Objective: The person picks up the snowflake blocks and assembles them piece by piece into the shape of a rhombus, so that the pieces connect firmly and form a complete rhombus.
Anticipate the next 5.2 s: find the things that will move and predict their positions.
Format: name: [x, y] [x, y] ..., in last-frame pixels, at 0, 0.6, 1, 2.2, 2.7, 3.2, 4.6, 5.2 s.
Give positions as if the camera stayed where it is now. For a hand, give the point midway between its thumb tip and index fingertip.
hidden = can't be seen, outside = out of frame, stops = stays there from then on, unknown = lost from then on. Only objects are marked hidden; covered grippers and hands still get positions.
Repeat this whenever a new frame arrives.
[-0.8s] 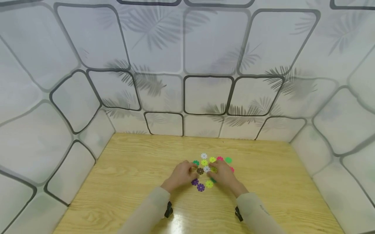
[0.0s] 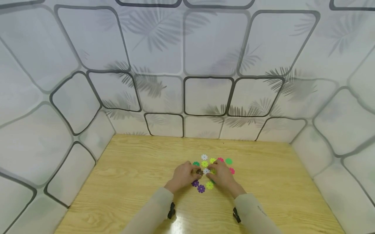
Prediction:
brown snowflake block: [200, 172] [198, 170] [196, 167] [198, 157] [198, 157] [198, 157] [194, 156] [194, 156]
white snowflake block: [206, 171] [207, 171] [207, 169] [205, 157] [204, 157] [202, 156] [199, 155] [199, 155]
left hand: [201, 173] [199, 172] [198, 168] [198, 155] [198, 155] [198, 156] [195, 154] [194, 155]
right hand: [207, 171] [207, 171] [208, 169] [206, 157] [205, 157] [203, 157] [213, 173] [213, 175]

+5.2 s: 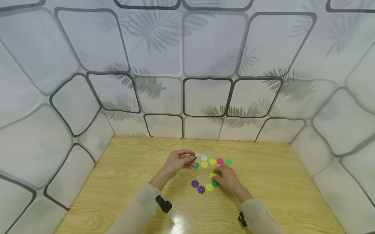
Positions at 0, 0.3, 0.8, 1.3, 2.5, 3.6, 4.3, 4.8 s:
yellow snowflake block: [212, 175] [213, 175] [212, 171] [212, 161] [205, 155] [205, 155] [203, 158] [200, 156]
right hand: [212, 175] [212, 175] [212, 170] [210, 161] [206, 153] [206, 153] [204, 156] [208, 158]

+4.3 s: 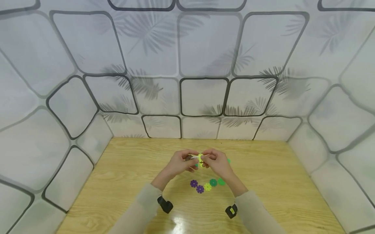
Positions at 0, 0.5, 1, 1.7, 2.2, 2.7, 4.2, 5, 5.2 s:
dark green snowflake block: [213, 183] [213, 183] [213, 183] [213, 182] [213, 182] [214, 182] [206, 157] stops
right hand: [202, 156] [206, 158] [210, 170] [211, 181] [211, 182] [211, 182] [206, 157] stops

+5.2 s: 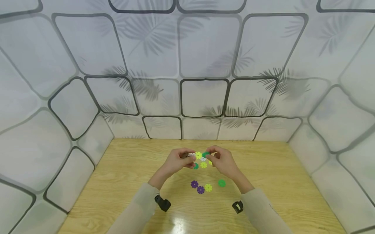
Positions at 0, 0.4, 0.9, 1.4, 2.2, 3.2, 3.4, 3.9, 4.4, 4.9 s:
yellow snowflake block: [199, 155] [199, 156] [201, 155] [200, 157] [198, 158] [193, 156] [192, 155] [191, 152] [191, 153] hidden
dark green snowflake block: [206, 155] [206, 155] [206, 154] [205, 156] [203, 157] [199, 156] [198, 154] [197, 151] stops
right hand: [205, 155] [205, 155] [205, 154] [205, 157] [203, 158] [207, 160] [209, 163] [216, 171] [220, 178] [220, 181]

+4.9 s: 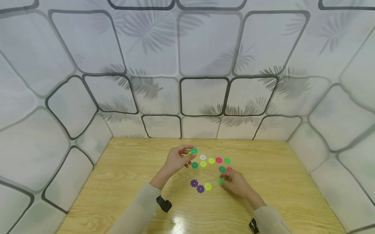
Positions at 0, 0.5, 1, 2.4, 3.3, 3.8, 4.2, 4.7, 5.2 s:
light green snowflake block: [221, 181] [222, 181] [220, 176] [208, 154] [205, 152] [204, 152] [203, 152] [203, 152] [200, 153]
right hand: [219, 180] [220, 181] [220, 175] [207, 155] [204, 153] [204, 151] [204, 151] [203, 152] [211, 155]

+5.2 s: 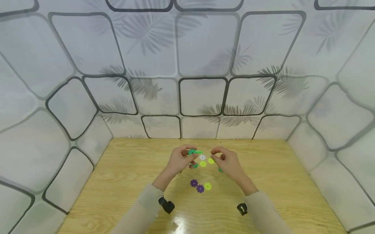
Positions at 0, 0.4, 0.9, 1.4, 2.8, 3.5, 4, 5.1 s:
dark green snowflake block: [220, 170] [220, 170] [222, 168] [222, 169] [216, 160] [209, 152] [206, 152] [203, 152]
right hand: [210, 155] [218, 161] [220, 167] [219, 169] [217, 158] [209, 150] [207, 148] [204, 149]

